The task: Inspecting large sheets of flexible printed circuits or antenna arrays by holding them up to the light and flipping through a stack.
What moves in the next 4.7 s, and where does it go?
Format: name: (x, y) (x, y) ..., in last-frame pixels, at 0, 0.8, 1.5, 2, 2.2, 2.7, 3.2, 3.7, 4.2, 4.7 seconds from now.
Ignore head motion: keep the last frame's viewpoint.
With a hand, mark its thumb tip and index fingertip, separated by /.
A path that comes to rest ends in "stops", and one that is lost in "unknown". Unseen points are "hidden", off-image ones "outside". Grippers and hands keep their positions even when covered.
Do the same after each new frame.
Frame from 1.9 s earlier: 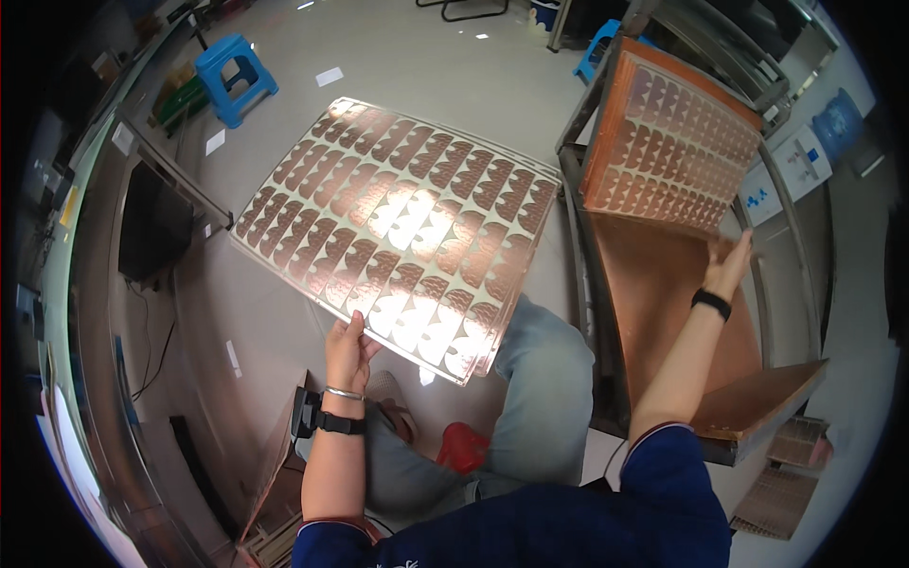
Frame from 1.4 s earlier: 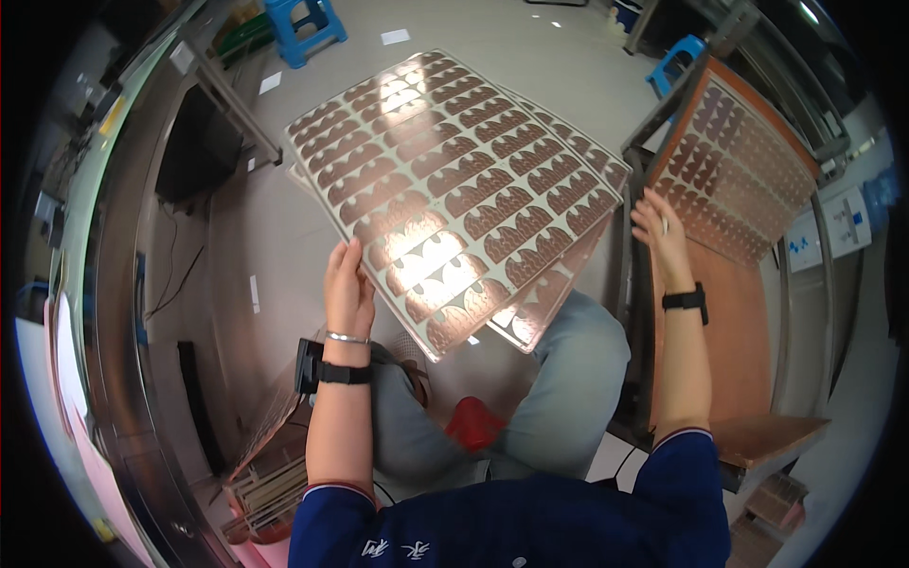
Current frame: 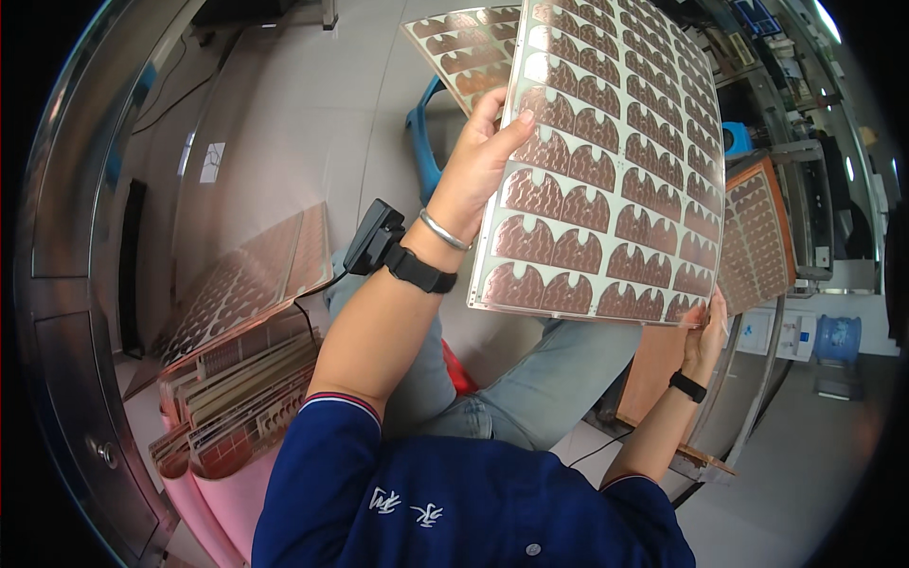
copper-patterned circuit sheet: (619, 156) (611, 174) (619, 185) (634, 190) (645, 190) (663, 175) (677, 173) (650, 174) (640, 166) (637, 169)
thin white pen: hidden (729, 345) (730, 355) (737, 383) (737, 391) (737, 400) (737, 407) (735, 386) (722, 359) (731, 357)
left hand: (535, 113)/(533, 97) (526, 116)/(527, 93) (523, 116)/(523, 96) (495, 114)/(496, 94) (495, 116)/(500, 92) (465, 109)/(482, 93) (490, 114)/(502, 90) (472, 104)/(500, 91) (503, 107)/(528, 99) (500, 97)/(526, 91)
right hand: (715, 299)/(709, 284) (727, 313)/(721, 296) (731, 323)/(725, 307) (745, 343)/(736, 321) (746, 350)/(736, 325) (749, 360)/(741, 336) (749, 366)/(742, 344) (742, 347)/(736, 326) (724, 329)/(718, 312) (731, 325)/(720, 306)

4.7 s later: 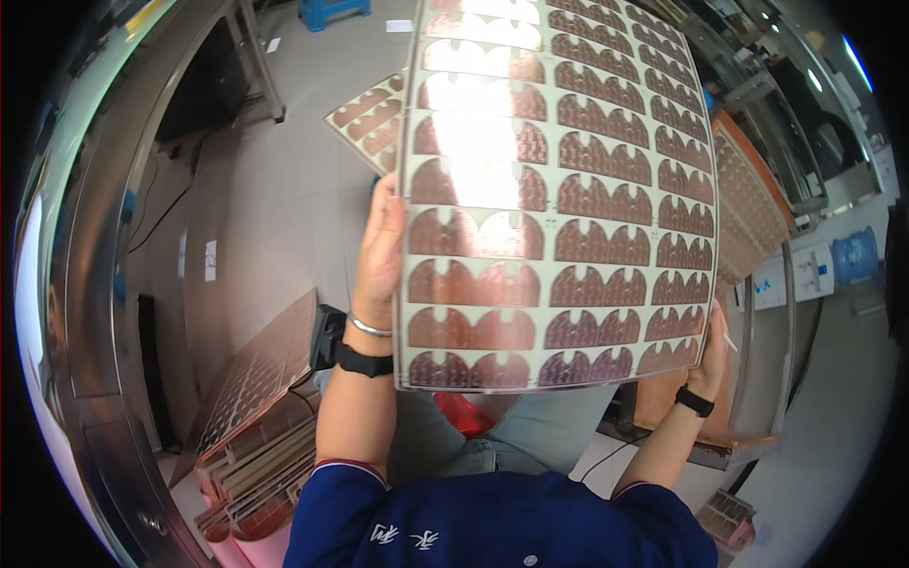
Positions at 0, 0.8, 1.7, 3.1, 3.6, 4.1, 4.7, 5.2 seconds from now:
copper-patterned circuit sheet: (571, 192) (601, 168) (615, 203) (608, 185) (607, 185) (616, 183) (680, 91) (617, 199)
thin white pen: (729, 339) (743, 356) (737, 326) (731, 334) (738, 351) (746, 358) (788, 297) (747, 244)
left hand: (391, 194)/(419, 173) (366, 199)/(392, 168) (399, 219)/(446, 209) (432, 218)/(431, 248) (411, 208)/(424, 212) (411, 201)/(426, 210) (371, 108)/(391, 93) (476, 140)/(446, 86)
right hand: (720, 308)/(706, 291) (744, 327)/(732, 287) (733, 293)/(721, 295) (727, 302)/(716, 294) (734, 320)/(720, 310) (741, 329)/(729, 315) (788, 263)/(789, 249) (743, 267)/(748, 256)

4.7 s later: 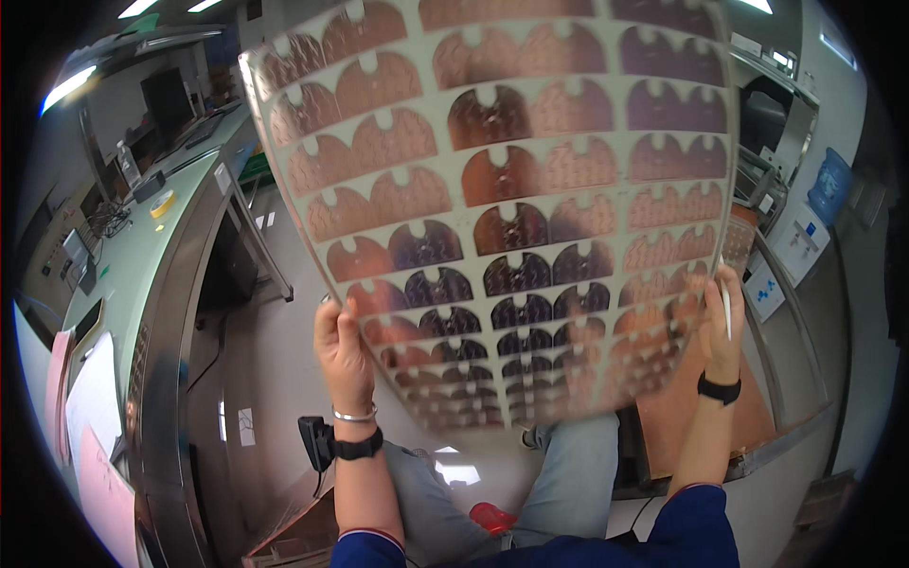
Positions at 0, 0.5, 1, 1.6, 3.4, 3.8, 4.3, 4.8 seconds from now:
copper-patterned circuit sheet: (518, 227) (535, 315) (530, 328) (540, 357) (543, 273) (546, 280) (551, 285) (550, 276)
thin white pen: (726, 310) (689, 283) (704, 340) (713, 403) (706, 381) (721, 395) (726, 402) (727, 407)
left hand: (337, 314)/(348, 300) (411, 314)/(387, 280) (394, 327)/(408, 309) (410, 381)/(414, 353) (420, 376)/(412, 343) (405, 381)/(395, 349) (397, 378)/(388, 345) (397, 377)/(381, 343)
right hand: (711, 283)/(708, 270) (694, 306)/(695, 293) (688, 353)/(687, 338) (703, 382)/(702, 359) (696, 365)/(686, 358) (704, 382)/(696, 373) (712, 389)/(702, 381) (712, 394)/(702, 387)

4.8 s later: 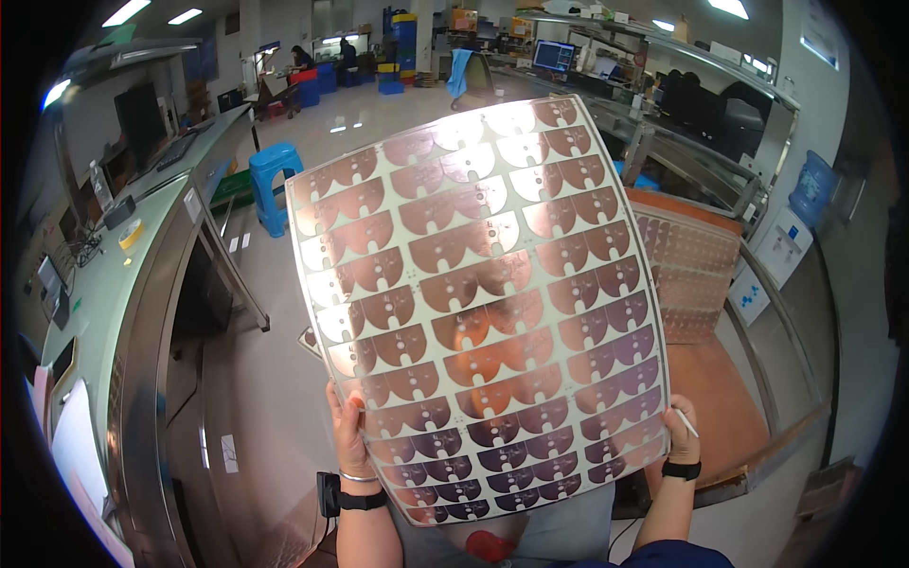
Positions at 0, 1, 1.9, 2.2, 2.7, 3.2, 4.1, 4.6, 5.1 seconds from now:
copper-patterned circuit sheet: (483, 310) (490, 308) (512, 363) (519, 376) (516, 386) (519, 395) (691, 378) (664, 280) (646, 283)
copper-patterned circuit sheet: (308, 341) (308, 341) (308, 341) (308, 341) (308, 341) (308, 341) (308, 341) (308, 341) (436, 358)
thin white pen: (686, 422) (695, 436) (697, 424) (697, 423) (695, 414) (671, 420) hidden hidden (564, 327)
left hand: (349, 399)/(340, 371) (349, 392)/(341, 366) (356, 385)/(358, 364) (352, 386)/(356, 368) (362, 386)/(366, 369) (354, 382)/(380, 365) (348, 386)/(350, 372) (352, 388)/(352, 374) (367, 402)/(357, 397)
right hand: (667, 410)/(658, 405) (676, 431)/(661, 421) (676, 398)/(655, 399) (676, 398)/(652, 398) (672, 391)/(649, 391) (651, 412)/(630, 396) (700, 391)/(713, 380) (646, 288)/(646, 278) (558, 322)/(557, 306)

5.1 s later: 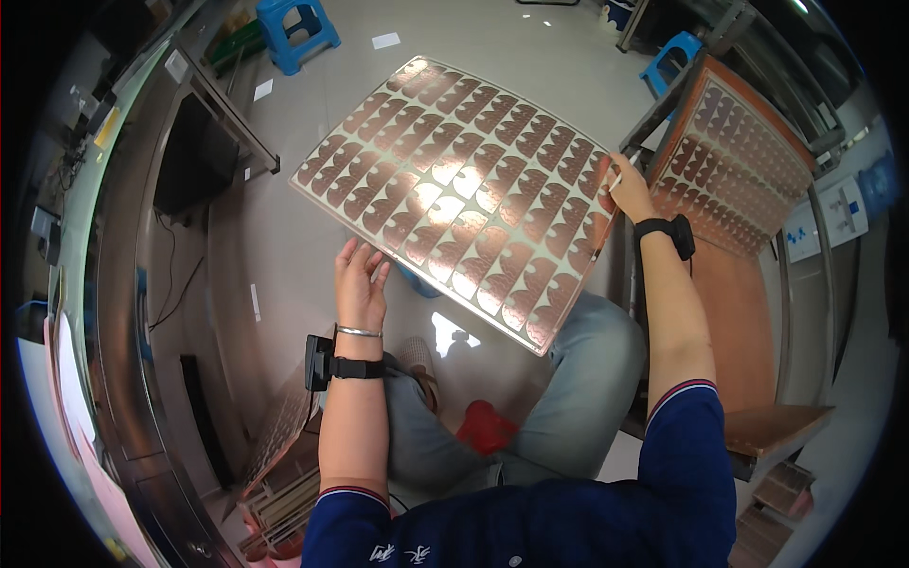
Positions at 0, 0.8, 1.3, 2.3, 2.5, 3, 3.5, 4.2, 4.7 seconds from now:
copper-patterned circuit sheet: (457, 192) (421, 219) (403, 236) (328, 278) (316, 280) (302, 311) (281, 426) (343, 483) (482, 394)
copper-patterned circuit sheet: hidden hidden (449, 208) (332, 153) stops
thin white pen: (615, 182) (626, 229) (616, 251) hidden hidden hidden hidden hidden hidden
left hand: (368, 246)/(359, 238) (368, 238)/(372, 232) (364, 242)/(371, 237) (348, 229)/(346, 207) (346, 227)/(343, 205) (347, 231)/(343, 204) (345, 231)/(347, 202) (348, 234)/(354, 205) (340, 234)/(346, 206)
right hand: (609, 174)/(612, 155) (609, 238)/(612, 218) (602, 254)/(605, 237) (675, 229)/(665, 208) (680, 229)/(666, 206) (704, 231)/(675, 213) (749, 263)/(726, 228) (763, 289)/(737, 247) (760, 286)/(737, 249)

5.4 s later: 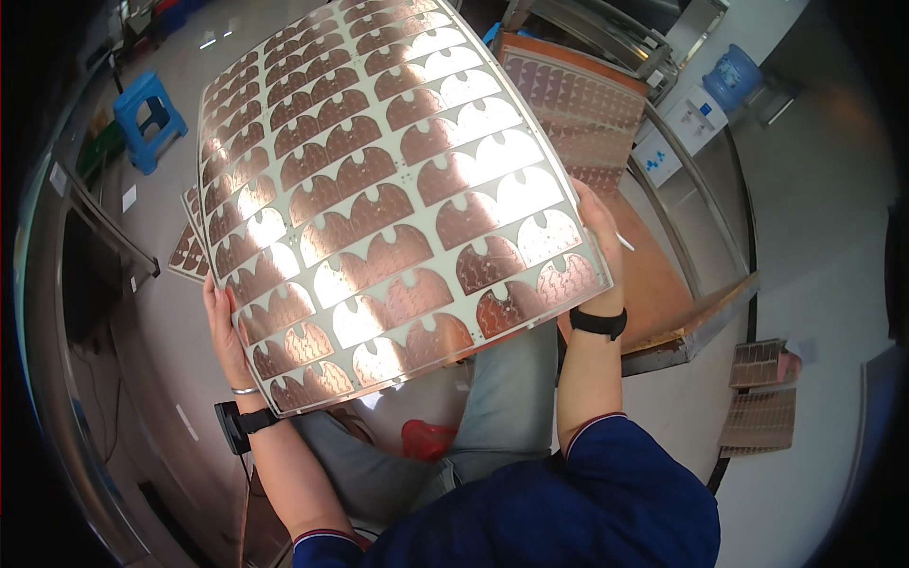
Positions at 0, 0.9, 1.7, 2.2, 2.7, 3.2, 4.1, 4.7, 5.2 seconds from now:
copper-patterned circuit sheet: (366, 192) (333, 191) (293, 137) (286, 163) (336, 156) (332, 157) (300, 89) (360, 221) (348, 233)
thin white pen: (623, 240) (590, 242) (568, 186) (583, 205) (638, 192) (619, 198) (595, 131) hidden hidden
left hand: (216, 292)/(219, 266) (217, 301)/(212, 274) (214, 314)/(189, 297) (214, 320)/(214, 296) (231, 317)/(237, 296) (234, 325)/(237, 309) (170, 295)/(171, 279) (202, 276)/(214, 243) (211, 275)/(215, 246)
right hand: (592, 192)/(553, 175) (560, 223)/(542, 216) (548, 156)/(543, 164) (552, 181)/(540, 175) (604, 157)/(582, 155) (588, 165)/(572, 153) (580, 104)/(574, 81) (531, 163)/(508, 145) (554, 203)/(529, 182)

